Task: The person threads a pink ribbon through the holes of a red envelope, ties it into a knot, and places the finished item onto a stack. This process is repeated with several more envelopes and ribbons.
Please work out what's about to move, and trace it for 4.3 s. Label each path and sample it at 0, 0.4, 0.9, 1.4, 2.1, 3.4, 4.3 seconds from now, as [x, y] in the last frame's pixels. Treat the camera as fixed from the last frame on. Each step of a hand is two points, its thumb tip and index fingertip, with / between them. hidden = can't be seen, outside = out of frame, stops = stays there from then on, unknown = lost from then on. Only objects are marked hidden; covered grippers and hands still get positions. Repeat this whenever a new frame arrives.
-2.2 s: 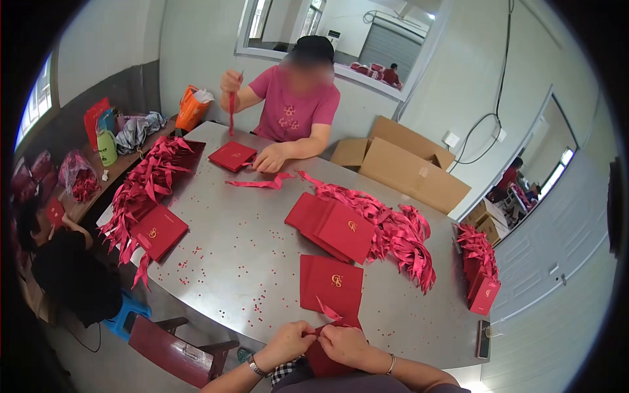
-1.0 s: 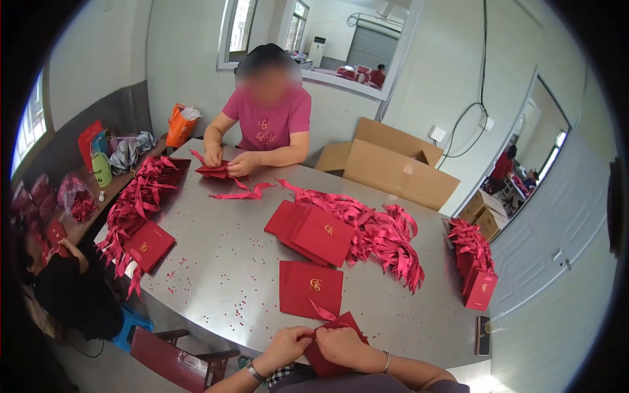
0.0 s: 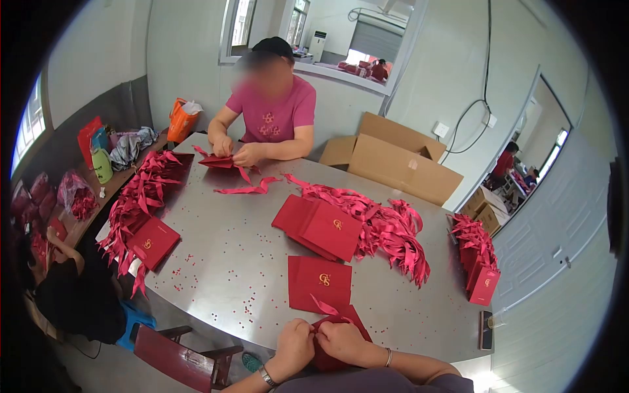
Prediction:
red paper envelope with gold logo: [336, 346] [337, 345] [340, 343] [348, 339] [353, 339] [353, 337] [358, 335]
pink satin ribbon: [327, 309] [327, 309] [331, 312] [335, 307] [344, 310] [335, 324] [348, 298]
left hand: [312, 334]/[311, 330] [314, 334]/[313, 330] [315, 339]/[315, 333] [325, 334]/[324, 330] [333, 329]/[334, 326] [307, 284]/[305, 273] [350, 319]/[346, 315]
right hand: [318, 334]/[324, 334] [322, 334]/[328, 333] [326, 337]/[333, 337] [332, 331]/[335, 323] [333, 334]/[340, 324] [362, 349]/[370, 318] [367, 345]/[370, 324]

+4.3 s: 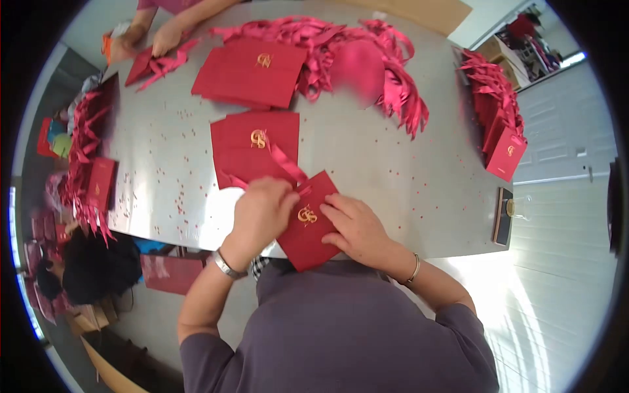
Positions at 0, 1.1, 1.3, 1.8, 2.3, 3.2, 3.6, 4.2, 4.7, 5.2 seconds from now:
red paper envelope with gold logo: [309, 222] [294, 213] [294, 213] [290, 219] [287, 221] [288, 222] [286, 227] [287, 226] [287, 230] [286, 234]
pink satin ribbon: [287, 165] [257, 157] [257, 157] [263, 158] [266, 156] [264, 157] [263, 158] [263, 160] stops
pink satin ribbon: hidden [371, 179] [357, 183] [353, 167] [341, 164] [340, 160] [332, 162] [332, 162] [328, 166] [334, 166]
left hand: [294, 198]/[288, 191] [211, 198]/[215, 189] [228, 206]/[229, 197] [270, 199]/[265, 188] [274, 199]/[274, 183] [274, 196]/[274, 185] [272, 197]/[273, 185] [272, 198]/[271, 188] [271, 200]/[272, 190] [269, 194]/[279, 198]
right hand: [328, 234]/[329, 202] [403, 185]/[390, 170] [372, 171]/[371, 159] [315, 184]/[319, 181] [285, 188]/[288, 185] [287, 190]/[288, 186] [282, 194]/[284, 192] [283, 192]/[283, 188] [280, 192]/[280, 187] [279, 205]/[278, 187]

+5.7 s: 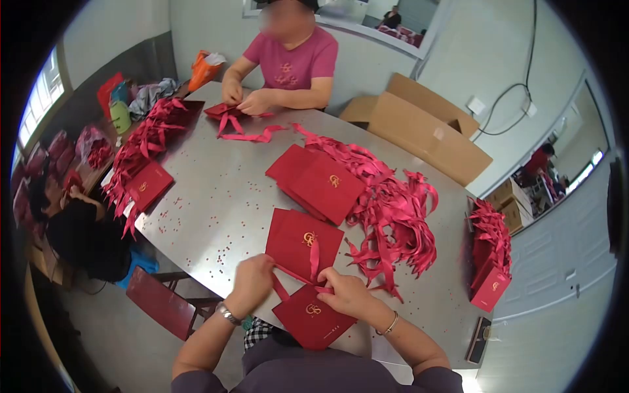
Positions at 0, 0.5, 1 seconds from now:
pink satin ribbon: [313, 284] [320, 283] [349, 293]
left hand: [270, 264]/[273, 263] [299, 308]/[296, 300] [288, 294]/[286, 291]
right hand: [321, 295]/[324, 279] [326, 294]/[331, 280] [369, 308]/[369, 288]

